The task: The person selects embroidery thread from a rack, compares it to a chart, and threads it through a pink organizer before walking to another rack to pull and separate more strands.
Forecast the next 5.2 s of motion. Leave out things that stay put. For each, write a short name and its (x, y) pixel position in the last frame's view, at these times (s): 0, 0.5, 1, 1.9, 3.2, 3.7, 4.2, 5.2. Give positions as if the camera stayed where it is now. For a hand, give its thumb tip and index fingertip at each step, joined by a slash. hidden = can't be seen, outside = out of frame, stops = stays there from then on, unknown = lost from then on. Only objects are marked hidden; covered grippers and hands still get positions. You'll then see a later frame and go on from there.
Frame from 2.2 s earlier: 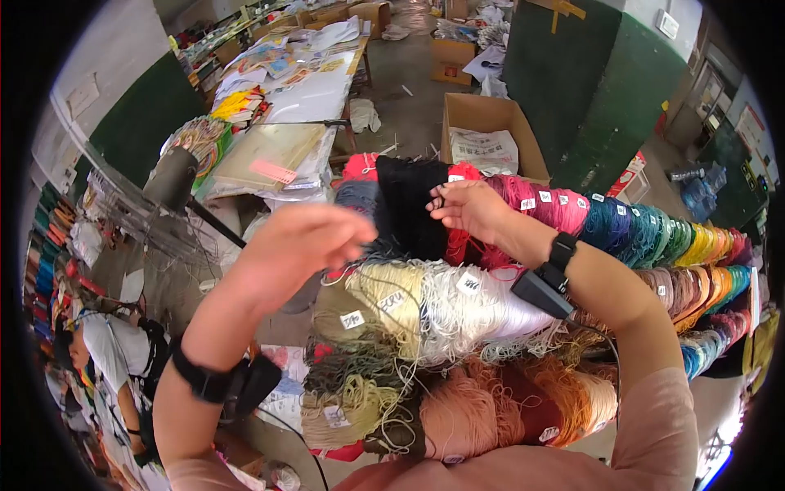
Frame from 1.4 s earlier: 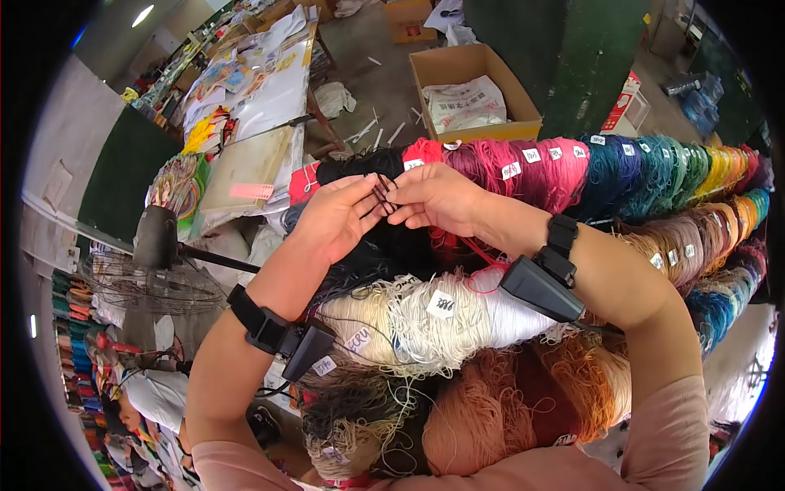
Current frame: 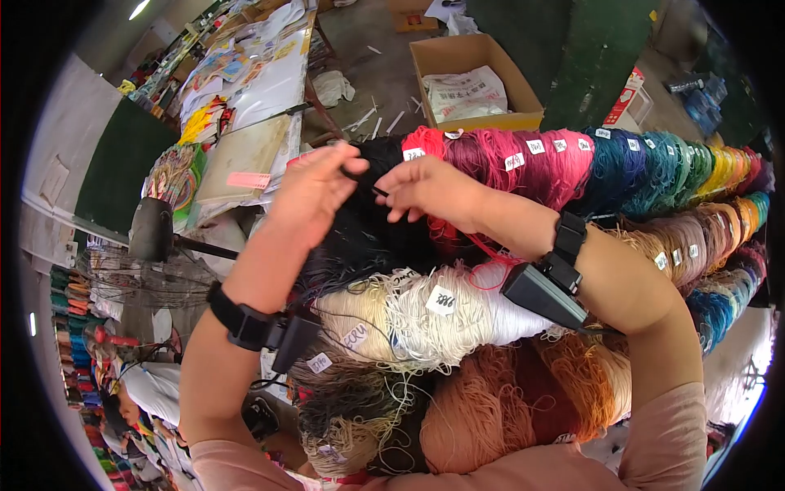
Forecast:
black thread bundle: (368, 184) (342, 186) (341, 180) (341, 193) (225, 448) hidden hidden hidden
left hand: (339, 145)/(350, 151) (291, 163)/(305, 162) (295, 170)/(311, 169) (300, 165)/(308, 182) outside unknown
right hand: (390, 198)/(379, 193) (376, 189)/(375, 189) (371, 182)/(373, 184) (383, 209)/(372, 193) outside/(194, 479) unknown

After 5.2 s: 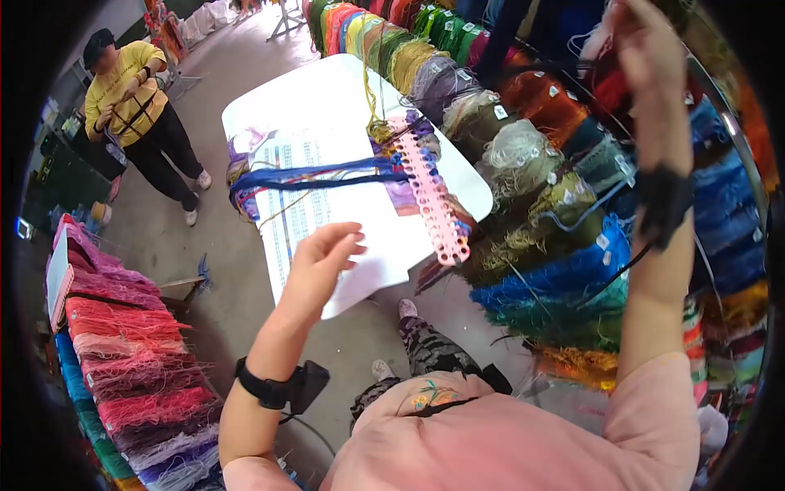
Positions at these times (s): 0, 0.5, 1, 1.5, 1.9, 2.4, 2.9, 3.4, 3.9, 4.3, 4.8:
pink thread organizer: (429, 196) (424, 176) (426, 176) (423, 185) (416, 190) (415, 193) (418, 196) (424, 188) (428, 185) (433, 188) (438, 190)
black thread bundle: (546, 68) (457, 153) (451, 156) (454, 158) (449, 159) (426, 181) (313, 196) (287, 164) stops
left hand: (356, 238)/(364, 233) (411, 178)/(417, 183) (419, 169)/(423, 177) (405, 174)/(410, 177) (399, 175)/(401, 179) (419, 182)/(422, 184) (153, 205)/(159, 212) (270, 259)/(272, 247) (300, 277)/(299, 258) (301, 288)/(303, 270) (304, 290)/(306, 274)
right hand: (632, 11)/(625, 9) (432, 174)/(431, 167) (431, 184)/(430, 164) (429, 188)/(429, 168) (425, 189)/(426, 172) (429, 184)/(427, 165) (414, 191)/(411, 172) (410, 193)/(413, 178) (412, 201)/(409, 178) stops

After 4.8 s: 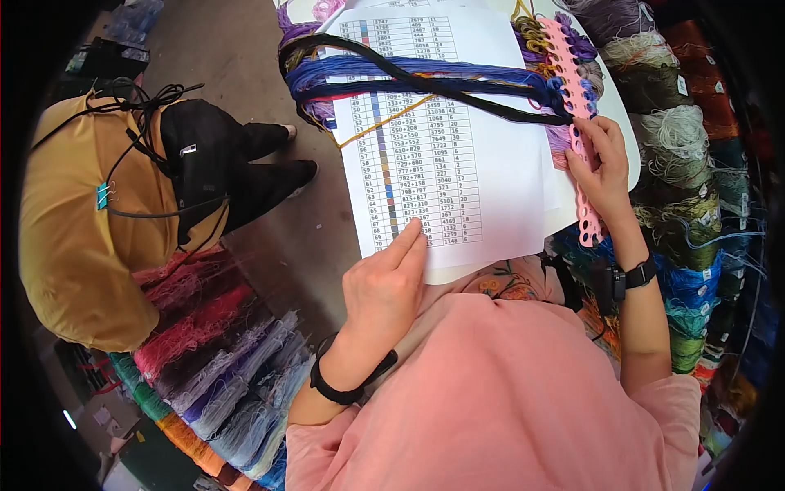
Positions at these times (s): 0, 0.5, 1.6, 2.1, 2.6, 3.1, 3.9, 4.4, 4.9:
right hand: (574, 155)/(581, 125) (574, 154)/(580, 124) (655, 205)/(672, 177) (728, 284)/(734, 278) (768, 299)/(772, 290) unknown

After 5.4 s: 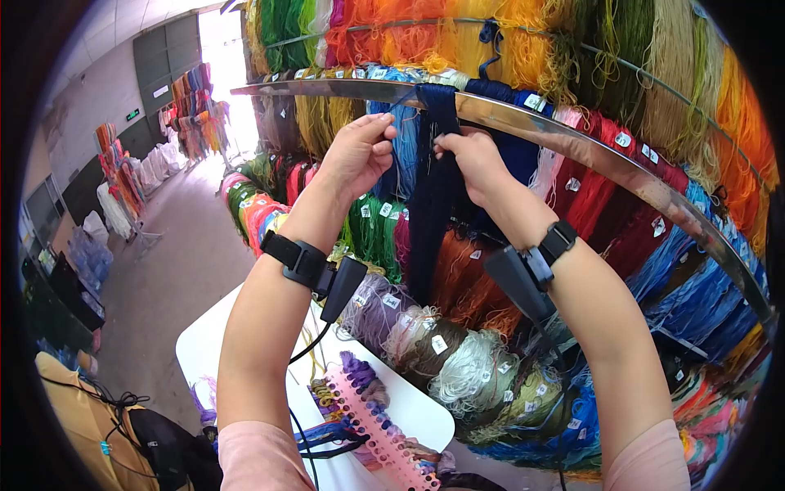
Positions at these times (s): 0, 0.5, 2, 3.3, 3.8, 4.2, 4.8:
thin navy thread strands: (406, 108) (382, 148) (405, 347) outside (270, 460) (395, 408) (395, 411)
left hand: (387, 112)/(396, 117) (358, 128)/(366, 134) outside unknown
right hand: (437, 140)/(436, 139) (411, 101)/(410, 80) (371, 282)/(326, 277) unknown

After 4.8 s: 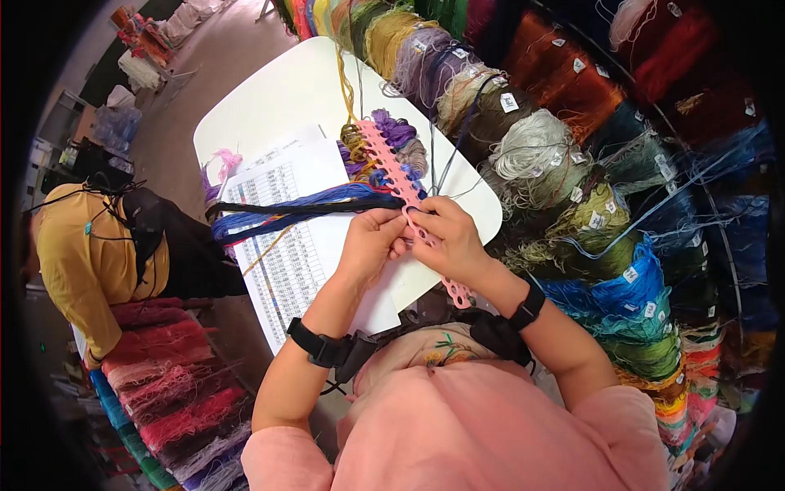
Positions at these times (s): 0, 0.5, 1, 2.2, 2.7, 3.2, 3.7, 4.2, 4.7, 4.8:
thin navy thread strands: (435, 184) (387, 217) (402, 223) (317, 268) (317, 268) (287, 255) (303, 232) (303, 232) (303, 232) hidden
left hand: (402, 218)/(410, 219) (361, 224)/(371, 215) (396, 227)/(396, 226) (430, 406)/(432, 395) (306, 352)/(294, 335) (303, 350)/(293, 331) (301, 351)/(294, 333) (301, 357)/(302, 330) (414, 389)/(422, 369) (494, 439)/(510, 428)
right hand: (420, 239)/(416, 214) (419, 226)/(413, 212) (412, 228)/(412, 205) (538, 408)/(537, 403) (481, 382)/(475, 374) (292, 289)/(282, 286) (366, 310)/(354, 298) (417, 291)/(415, 285) (531, 408)/(534, 400) (528, 440)/(532, 435)

